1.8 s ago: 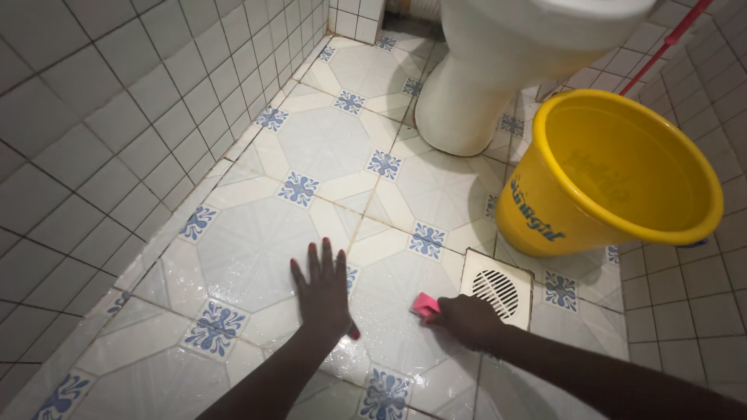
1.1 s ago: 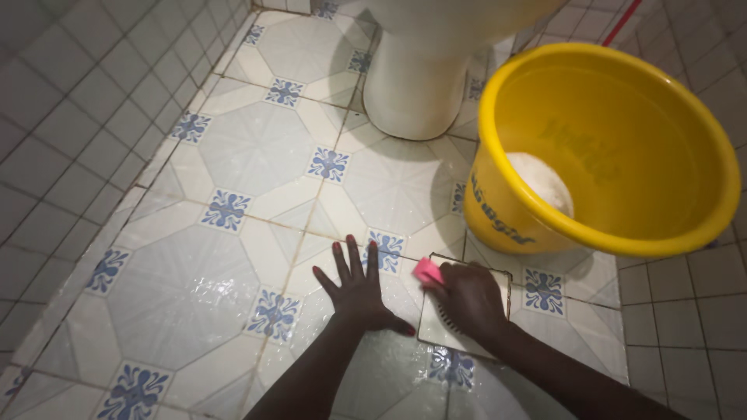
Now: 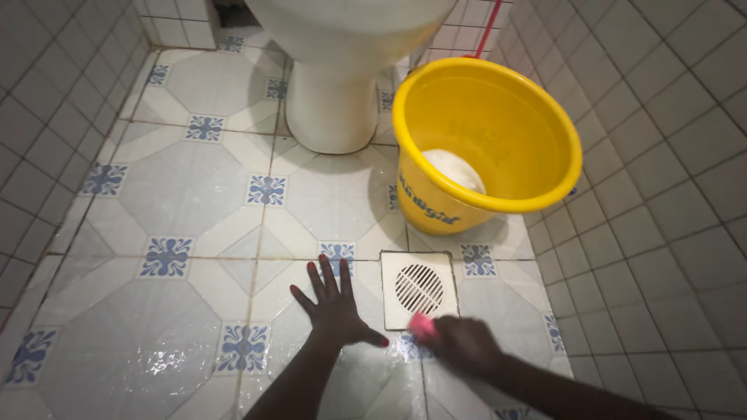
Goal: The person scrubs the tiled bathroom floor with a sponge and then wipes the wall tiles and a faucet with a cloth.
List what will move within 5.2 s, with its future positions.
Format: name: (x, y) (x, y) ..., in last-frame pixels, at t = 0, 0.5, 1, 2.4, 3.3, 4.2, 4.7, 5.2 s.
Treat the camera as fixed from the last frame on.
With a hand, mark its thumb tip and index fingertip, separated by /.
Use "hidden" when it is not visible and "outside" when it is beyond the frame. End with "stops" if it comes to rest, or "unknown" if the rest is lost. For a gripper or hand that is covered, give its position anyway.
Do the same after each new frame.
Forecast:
pink scrub brush: (423, 327) (391, 302) (400, 330) (475, 247) (397, 236) (408, 241) (428, 244) (489, 211)
yellow plastic bucket: (481, 146) (481, 146) (481, 146) (454, 155) (219, 185) stops
white cleaning cloth: hidden hidden hidden hidden hidden (267, 226) (263, 235) (492, 84)
left hand: (388, 345)/(337, 261) (386, 367)/(355, 267) (392, 365)/(361, 268) (377, 139)/(374, 147) (216, 141)/(235, 111) (263, 227)/(254, 216) (278, 228)/(280, 227) (518, 68)/(524, 61)
right hand: (422, 339)/(443, 336) (397, 317)/(412, 325) (399, 343)/(416, 340) (466, 253)/(470, 252) (392, 248)/(412, 249) (406, 258)/(422, 256) (426, 259)/(443, 257) (484, 205)/(491, 220)

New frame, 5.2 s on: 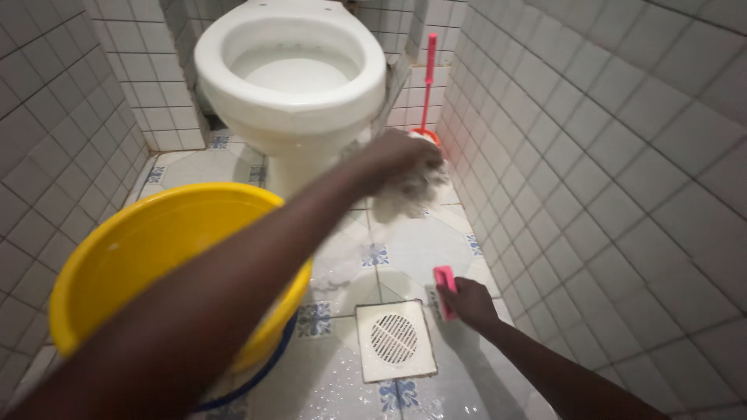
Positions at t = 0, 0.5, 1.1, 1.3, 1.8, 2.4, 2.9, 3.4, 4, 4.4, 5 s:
pink scrub brush: (445, 289) (471, 292) (423, 260) (414, 259) (467, 292) (377, 276) (437, 251) (394, 219) (361, 213) (426, 231) (450, 258)
white cleaning cloth: (411, 187) (461, 184) (251, 195) (183, 255) hidden hidden hidden hidden hidden hidden hidden
left hand: (429, 174)/(436, 167) (463, 171)/(463, 167) (292, 142)/(273, 166) (223, 208)/(209, 227) (374, 219)/(367, 212) (358, 315)/(316, 254) (351, 316)/(335, 247) (355, 305)/(330, 241) (377, 279)/(333, 240) (379, 287)/(335, 244) (371, 303)/(347, 243)
right hand: (438, 285)/(448, 298) (472, 281)/(472, 293) (414, 266)/(429, 269) (406, 268)/(420, 272) (464, 303)/(481, 295) (373, 289)/(387, 283) (430, 260)/(448, 260) (388, 224)/(400, 222) (360, 226)/(360, 223) (421, 239)/(434, 236) (447, 268)/(461, 263)

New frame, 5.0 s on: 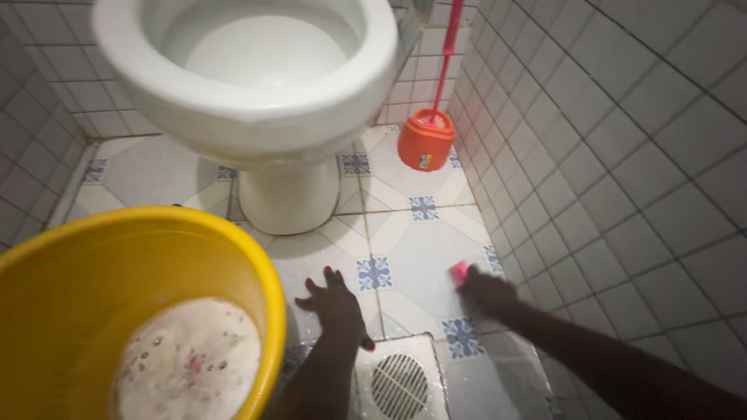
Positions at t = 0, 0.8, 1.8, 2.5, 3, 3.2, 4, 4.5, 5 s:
pink scrub brush: (460, 274) (472, 291) outside (367, 320) (399, 298) (399, 282) (453, 285) (444, 268) (447, 279)
left hand: (371, 351)/(334, 271) (368, 347)/(331, 270) (336, 372)/(344, 285) (362, 365)/(335, 276) (376, 352)/(356, 274) (378, 349)/(352, 269) (392, 345)/(357, 273) (393, 343)/(357, 276) (402, 357)/(372, 285)
right hand: (457, 289)/(473, 280) (465, 303)/(485, 300) outside/(385, 419) (369, 334)/(382, 322) (392, 314)/(400, 307) (395, 298)/(409, 292) (443, 297)/(459, 293) (431, 284)/(447, 278) (440, 294)/(456, 286)

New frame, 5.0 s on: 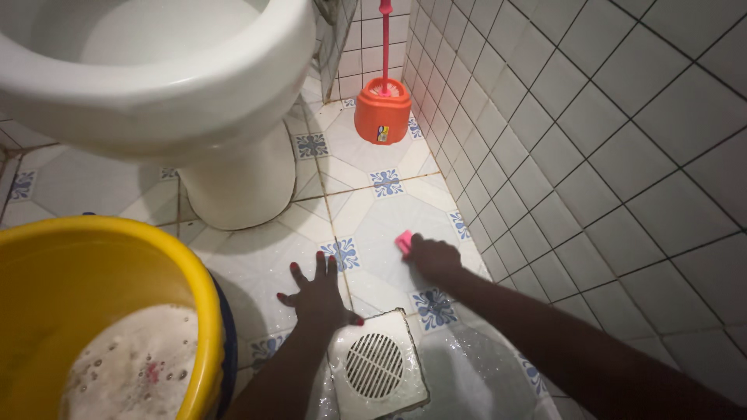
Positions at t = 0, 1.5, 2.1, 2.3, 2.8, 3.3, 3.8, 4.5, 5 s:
pink scrub brush: (405, 244) outside outside outside outside outside hidden hidden hidden
left hand: (363, 326)/(330, 257) (32, 251)/(50, 261) (18, 372)/(28, 378) (36, 365)/(42, 373) (48, 381)/(50, 396) outside unknown
right hand: (402, 259)/(419, 251) (118, 261)/(137, 268) (105, 405)/(109, 387) outside outside outside unknown

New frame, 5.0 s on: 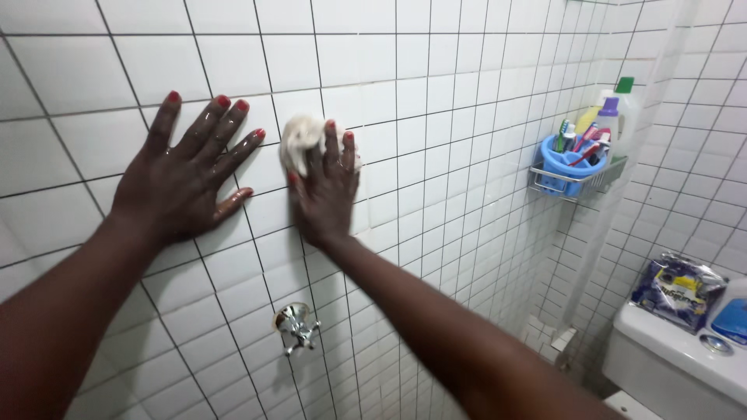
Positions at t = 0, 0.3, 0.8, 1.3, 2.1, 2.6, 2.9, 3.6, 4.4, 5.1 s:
white cleaning cloth: (313, 146) (349, 132) (377, 106) (64, 169) (115, 20) (142, 133) (140, 103) (254, 140) (338, 238) (313, 103)
left hand: (251, 195)/(260, 128) (243, 201)/(241, 117) (45, 197)/(29, 100) outside (31, 225)/outside (96, 163)/(24, 69) (104, 158)/(38, 69) (150, 212)/(89, 110) (225, 284)/(218, 224) (312, 164)/(265, 56)
right hand: (295, 176)/(314, 138) (330, 144)/(344, 122) (358, 120)/(379, 87) (83, 202)/(30, 143) (113, 66)/outside (133, 156)/(85, 144) (142, 99)/(121, 70) (252, 162)/(238, 111) (342, 237)/(325, 214) (305, 117)/(297, 64)

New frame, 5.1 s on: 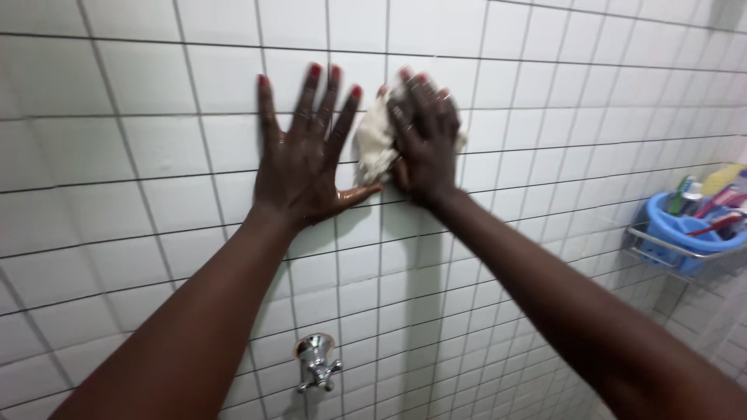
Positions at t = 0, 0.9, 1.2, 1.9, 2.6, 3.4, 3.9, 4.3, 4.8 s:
white cleaning cloth: (391, 132) (384, 103) (476, 118) (468, 164) (436, 208) (422, 230) (435, 267) (358, 302) (324, 325)
left hand: (380, 193)/(351, 88) (378, 191)/(354, 96) (388, 191)/(357, 93) (408, 201)/(387, 114) (408, 185)/(406, 127) (408, 188)/(412, 137) (327, 307)/(355, 263) (297, 326)/(305, 344) (305, 314)/(326, 335)
right hand: (381, 145)/(381, 94) (385, 110)/(386, 59) (471, 111)/(520, 77) (454, 172)/(492, 128) (425, 215)/(446, 178) (412, 239)/(440, 199) (433, 259)/(471, 266) (344, 300)/(386, 299) (331, 325)/(340, 306)

